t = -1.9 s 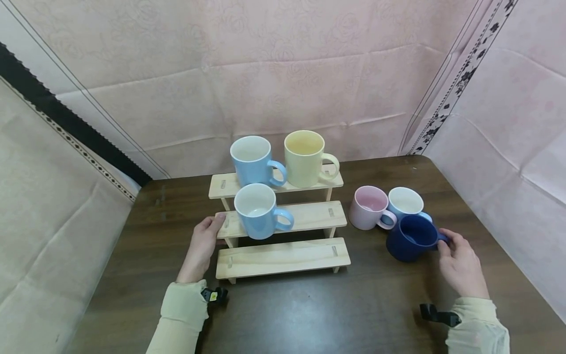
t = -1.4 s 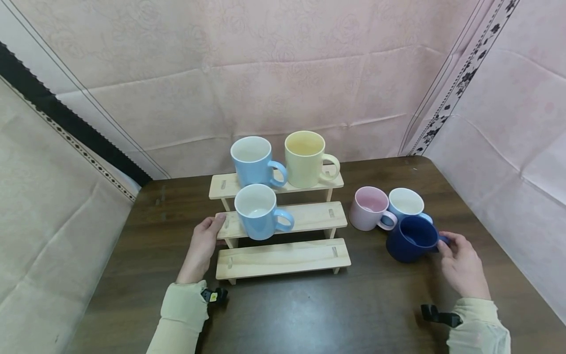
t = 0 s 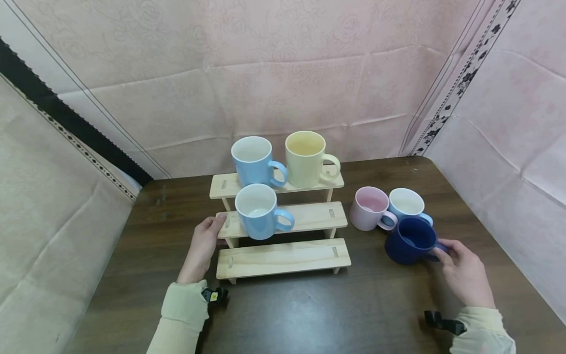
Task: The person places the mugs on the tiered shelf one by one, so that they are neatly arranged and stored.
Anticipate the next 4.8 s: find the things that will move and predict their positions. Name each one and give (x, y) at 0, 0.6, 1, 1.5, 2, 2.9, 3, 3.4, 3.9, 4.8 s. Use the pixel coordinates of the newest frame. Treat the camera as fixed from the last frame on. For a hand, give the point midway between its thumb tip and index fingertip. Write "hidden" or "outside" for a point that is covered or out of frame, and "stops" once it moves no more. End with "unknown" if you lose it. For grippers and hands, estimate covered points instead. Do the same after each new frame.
dark blue mug: (410, 240) (409, 241) (409, 242) (409, 244) (409, 245) (405, 234) (403, 233) (391, 227) (369, 220) (332, 210)
right hand: (434, 245) (431, 249) (432, 251) (433, 252) (435, 252) (431, 243) (428, 241) (417, 234) (394, 225) (354, 211)

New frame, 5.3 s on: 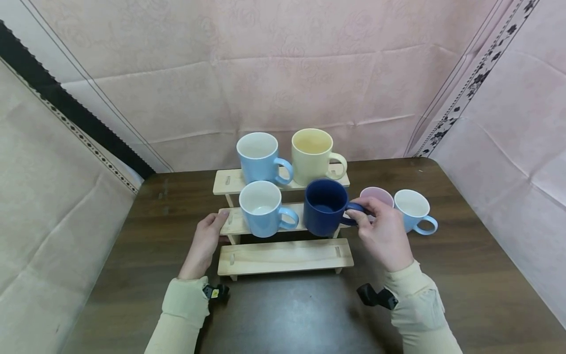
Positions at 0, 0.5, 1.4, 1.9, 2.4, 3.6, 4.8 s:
pink mug: (377, 196) (377, 196) (377, 196) (377, 196) (377, 196) (377, 196) (377, 212)
right hand: (348, 208) (341, 205) (338, 205) (337, 205) (355, 208) (394, 214) (387, 222)

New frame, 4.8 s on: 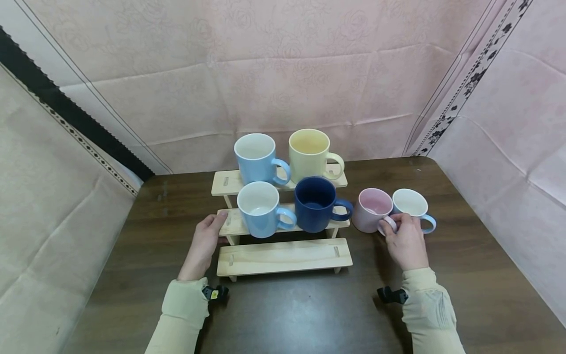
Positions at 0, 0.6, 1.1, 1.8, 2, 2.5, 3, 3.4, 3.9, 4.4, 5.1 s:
pink mug: (372, 210) (372, 211) (372, 210) (372, 211) (372, 212) (380, 214) (386, 221) (390, 235) (371, 249) (335, 261) (280, 261)
right hand: (386, 221) (385, 221) (384, 221) (386, 220) (386, 220) (397, 223) (406, 232) (411, 246) (391, 262) (357, 272) (300, 268)

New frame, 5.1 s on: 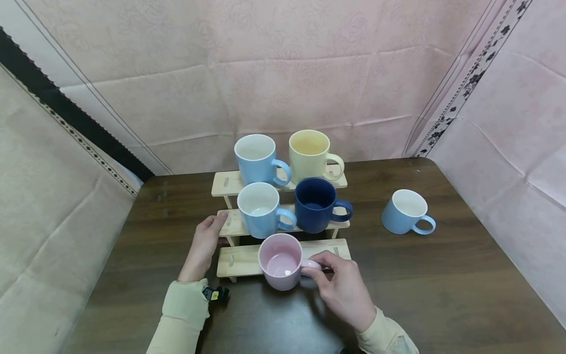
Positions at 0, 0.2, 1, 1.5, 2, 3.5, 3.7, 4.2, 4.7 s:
pink mug: (280, 262) (272, 260) (261, 259) stops
right hand: (301, 269) (292, 267) (279, 268) (279, 269) (283, 269) (432, 217) (429, 218) stops

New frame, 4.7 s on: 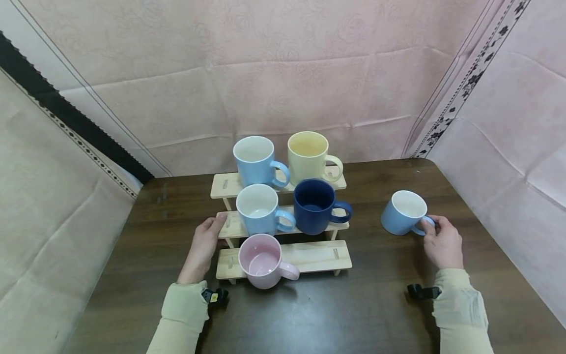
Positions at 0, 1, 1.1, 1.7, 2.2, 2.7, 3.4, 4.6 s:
light blue mug: (404, 212) (404, 213) (404, 213) (409, 220) (405, 235) (378, 250) (338, 256) (323, 255)
right hand: (425, 217) (423, 221) (424, 222) (432, 231) (430, 247) (404, 259) (362, 262) (343, 259)

